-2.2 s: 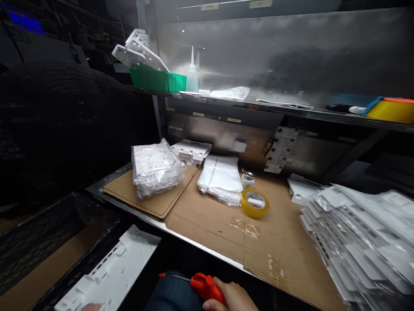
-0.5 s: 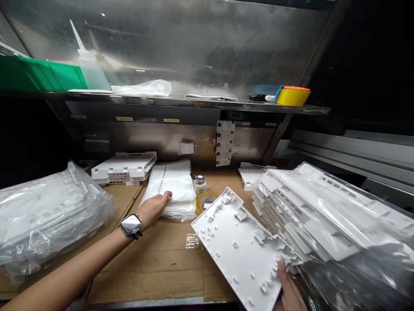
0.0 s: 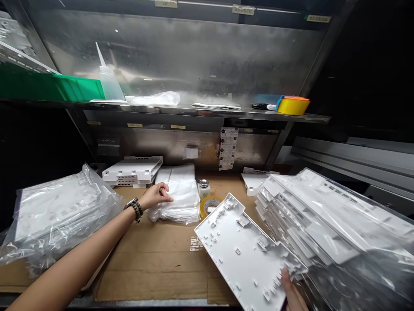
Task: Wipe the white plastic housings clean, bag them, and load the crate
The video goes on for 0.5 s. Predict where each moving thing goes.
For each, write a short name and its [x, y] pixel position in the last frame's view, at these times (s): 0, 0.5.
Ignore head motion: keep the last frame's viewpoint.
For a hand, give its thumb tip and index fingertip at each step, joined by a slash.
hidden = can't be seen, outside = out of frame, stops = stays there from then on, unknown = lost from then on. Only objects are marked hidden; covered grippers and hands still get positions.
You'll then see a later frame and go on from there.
white plastic router housing: [218, 256] [175, 259]
left hand: [173, 194]/[170, 194] [188, 209]/[182, 196]

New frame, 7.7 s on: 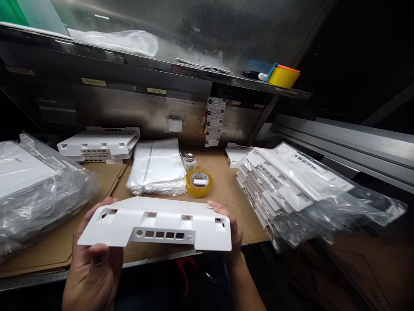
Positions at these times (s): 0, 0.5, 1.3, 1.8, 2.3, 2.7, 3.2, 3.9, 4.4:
white plastic router housing: [158, 225] [171, 229] [130, 239] [127, 244] [162, 236] [168, 235] [169, 232] [110, 227] [115, 223]
small white cleaning sponge: [200, 181] [200, 181] [201, 174] [202, 170] [227, 200] [227, 202] [224, 201] [191, 154] [190, 154]
right hand: [209, 224]/[216, 209] [219, 229]/[222, 214] [195, 178]/[197, 177] [197, 172]/[198, 172] [228, 205]/[222, 202] [229, 205]/[225, 201] [226, 202]/[223, 197] [188, 153]/[190, 154] [190, 154]/[190, 155]

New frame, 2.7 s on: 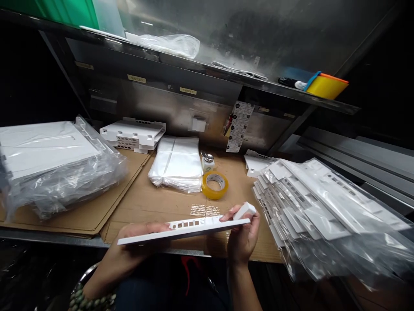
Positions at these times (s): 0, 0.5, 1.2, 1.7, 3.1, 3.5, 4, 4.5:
white plastic router housing: [184, 230] [186, 227] [136, 210] [140, 207] [159, 208] [156, 218] [173, 198] [160, 198]
small white cleaning sponge: [245, 211] [242, 208] [211, 154] [210, 155] [167, 217] [241, 178] [217, 211] [146, 249]
left hand: [166, 239]/[171, 232] [162, 241]/[167, 237] [127, 228]/[126, 217] [133, 225]/[130, 215] [148, 235]/[155, 224] [146, 239]/[146, 226] [111, 198]/[136, 175] [144, 194]/[135, 176]
right hand: [249, 214]/[243, 209] [246, 210]/[241, 204] [209, 154]/[211, 155] [210, 155]/[210, 156] [178, 216]/[174, 208] [235, 175]/[236, 172] [214, 218]/[215, 206] [148, 251]/[146, 241]

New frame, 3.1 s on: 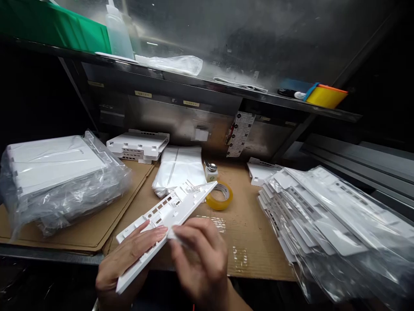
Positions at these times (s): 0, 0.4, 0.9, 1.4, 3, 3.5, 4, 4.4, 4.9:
white plastic router housing: [165, 223] [161, 233] [179, 213] [165, 212] [145, 227] [146, 235] [159, 244] [160, 227] [165, 216]
small white cleaning sponge: [173, 233] [248, 189] [223, 227] [147, 271] [220, 220] [229, 207] [219, 193] [165, 201] [222, 181]
left hand: [154, 252]/[161, 241] [151, 256]/[152, 242] [118, 214]/[142, 188] [150, 208]/[141, 189] [88, 223]/[116, 215] [98, 237]/[121, 229] [127, 246]/[127, 217] [164, 224]/[152, 198] [142, 217]/[138, 199]
right hand: [184, 232]/[181, 224] [241, 187]/[241, 184] [221, 234]/[222, 221] [154, 272]/[152, 260] [224, 225]/[219, 218] [225, 212]/[221, 205] [224, 197]/[221, 193] [180, 205]/[174, 195] [216, 181]/[220, 177]

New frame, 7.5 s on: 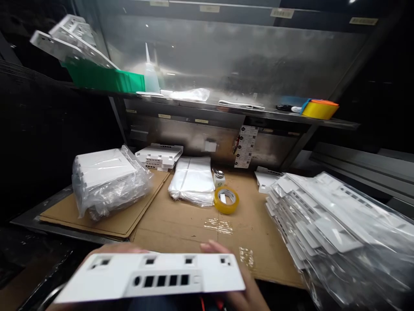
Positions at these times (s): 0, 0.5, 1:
white plastic router housing: [155, 275] [214, 229] [238, 256]
right hand: [217, 283]/[210, 245] [257, 247]/[253, 230] [276, 254]/[268, 250]

